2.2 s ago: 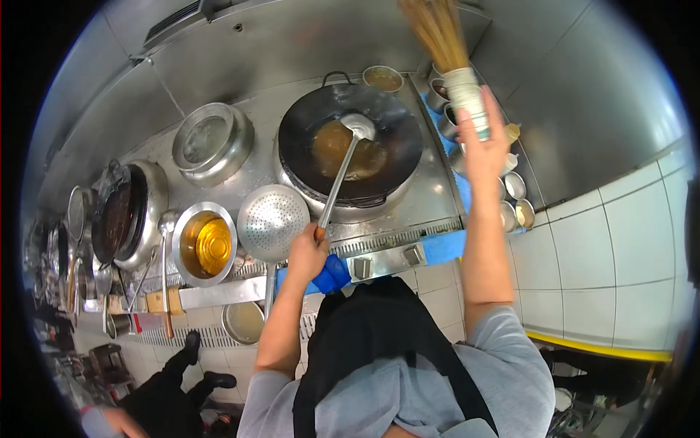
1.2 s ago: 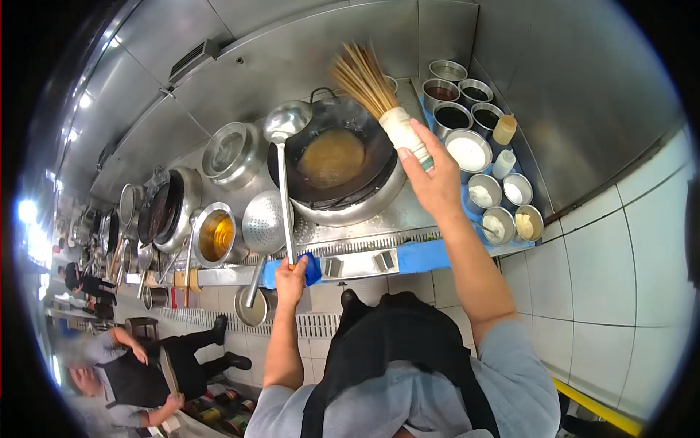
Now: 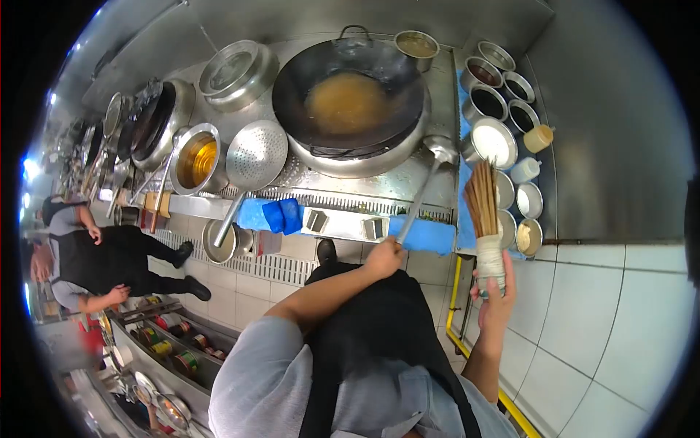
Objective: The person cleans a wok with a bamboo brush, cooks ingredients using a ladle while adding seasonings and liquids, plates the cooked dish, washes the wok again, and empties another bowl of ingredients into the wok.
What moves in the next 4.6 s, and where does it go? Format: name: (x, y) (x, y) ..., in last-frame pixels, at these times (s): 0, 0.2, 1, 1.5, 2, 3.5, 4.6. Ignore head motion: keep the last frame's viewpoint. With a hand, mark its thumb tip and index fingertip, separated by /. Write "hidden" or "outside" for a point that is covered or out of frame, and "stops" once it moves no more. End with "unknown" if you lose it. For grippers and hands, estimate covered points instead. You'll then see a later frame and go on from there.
bamboo wok brush: (488, 232) (454, 162) (339, 108) (336, 119) (307, 126) (324, 82) (311, 83)
dark blue folded cloth: (283, 216) (283, 216) (282, 215) (291, 216) (259, 218) (335, 169) (346, 166)
left hand: (403, 252)/(394, 250) (402, 254)/(397, 245) (262, 218)/(254, 208) (279, 220)/(271, 210) (242, 214)/(252, 202) (309, 140)/(330, 155) (332, 151)/(337, 155)
right hand: (490, 275)/(504, 250) (456, 215)/(477, 183) (353, 115)/(353, 98) (349, 128)/(348, 106) (330, 142)/(325, 117) (334, 106)/(338, 87) (319, 105)/(324, 87)

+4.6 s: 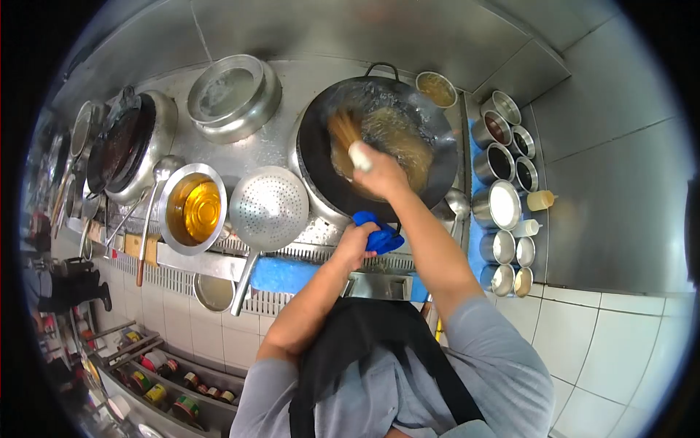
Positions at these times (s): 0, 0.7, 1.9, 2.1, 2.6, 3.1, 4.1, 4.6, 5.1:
bamboo wok brush: (352, 143) (358, 174) (369, 178) (371, 130) (407, 138) (414, 155) (417, 186) (352, 180) (434, 250)
dark blue folded cloth: (380, 234) (378, 233) (376, 234) (376, 233) (376, 234) (371, 232) (365, 235) (359, 243) (377, 231)
left hand: (377, 227)/(378, 229) (375, 224)/(378, 225) (374, 224)/(376, 225) (374, 225)/(376, 227) (374, 224)/(375, 224) (370, 223)/(373, 224) (356, 219)/(362, 224) (343, 225)/(364, 234) (377, 216)/(376, 220)
right hand: (363, 174)/(366, 149) (368, 198)/(366, 170) (383, 203)/(376, 173) (377, 165)/(379, 140) (409, 168)/(413, 143) (423, 183)/(421, 155) (433, 212)/(428, 182) (373, 212)/(369, 184) (425, 280)/(448, 262)

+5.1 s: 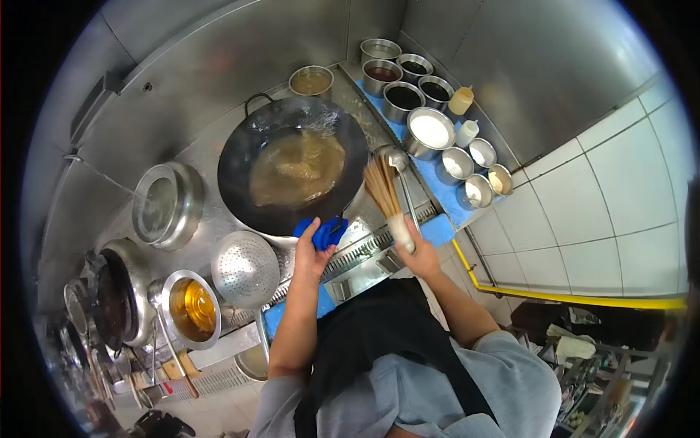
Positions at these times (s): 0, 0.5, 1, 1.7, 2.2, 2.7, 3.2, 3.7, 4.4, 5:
bamboo wok brush: (392, 210) (387, 225) (387, 225) (387, 225) (387, 225) (388, 224) (404, 208) (296, 73) (340, 153) (369, 93)
long steel ladle with wooden grip: (408, 197) (411, 201) (429, 186) (399, 173) (419, 201) stops
dark blue folded cloth: (324, 231) (335, 252) (317, 236) (314, 227) (311, 230) (313, 241) (362, 279) (358, 285) stops
black two-handled wok: (293, 165) (290, 182) (289, 156) (304, 142) (285, 164) (291, 164) (284, 171) stops
left hand: (317, 219)/(320, 222) (332, 245)/(331, 241) (320, 228)/(313, 228) (321, 222)/(302, 219) (305, 228)/(304, 226) (304, 235)/(305, 235) (367, 286)/(350, 271) (342, 277)/(320, 267) (330, 227)/(325, 229) (356, 319)/(339, 318)
right hand: (396, 241)/(407, 213) (421, 258)/(428, 246) (462, 247)/(458, 239) (448, 229)/(445, 228) (448, 245)/(452, 236) (404, 258)/(401, 227) (423, 251)/(416, 222) (315, 105)/(309, 84) (362, 143)/(342, 133) (373, 125)/(370, 116)

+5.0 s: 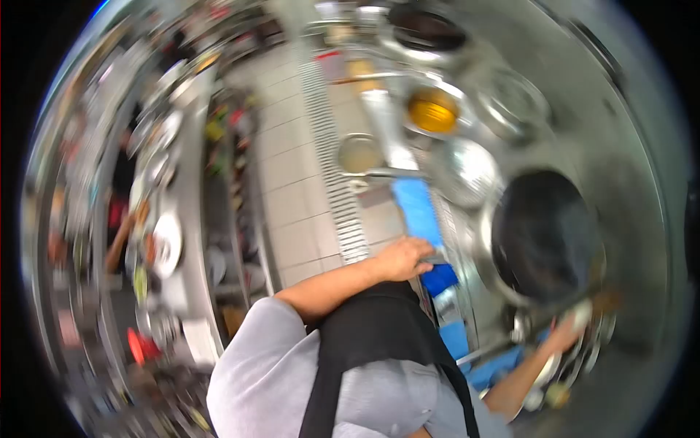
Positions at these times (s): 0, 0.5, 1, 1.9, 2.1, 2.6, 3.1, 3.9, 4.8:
bamboo wok brush: (588, 310) hidden hidden hidden hidden (481, 320) stops
long steel ladle with wooden grip: (498, 348) (498, 348) (498, 348) (498, 348) (498, 348) (498, 348) (492, 353) (431, 139) (532, 266)
steel bowl of orange food pieces: hidden (148, 246) (148, 246) (138, 247) (153, 227) (258, 223) (385, 227) (385, 169) (515, 204)
left hand: (427, 269)/(429, 253) (257, 282)/(261, 280) (155, 269)/(158, 269) (144, 261)/(145, 264) (155, 243)/(155, 241) (240, 230)/(234, 230) (358, 225)/(355, 224) (361, 172)/(357, 171) (497, 189)/(491, 186)
right hand: (568, 311)/(571, 310) (492, 299)/(508, 299) (316, 267)/(315, 260) (275, 205)/(280, 198) (322, 248)/(330, 239) (406, 340)/(419, 341) (440, 365)/(440, 368) (424, 187)/(438, 174) (496, 309)/(521, 301)

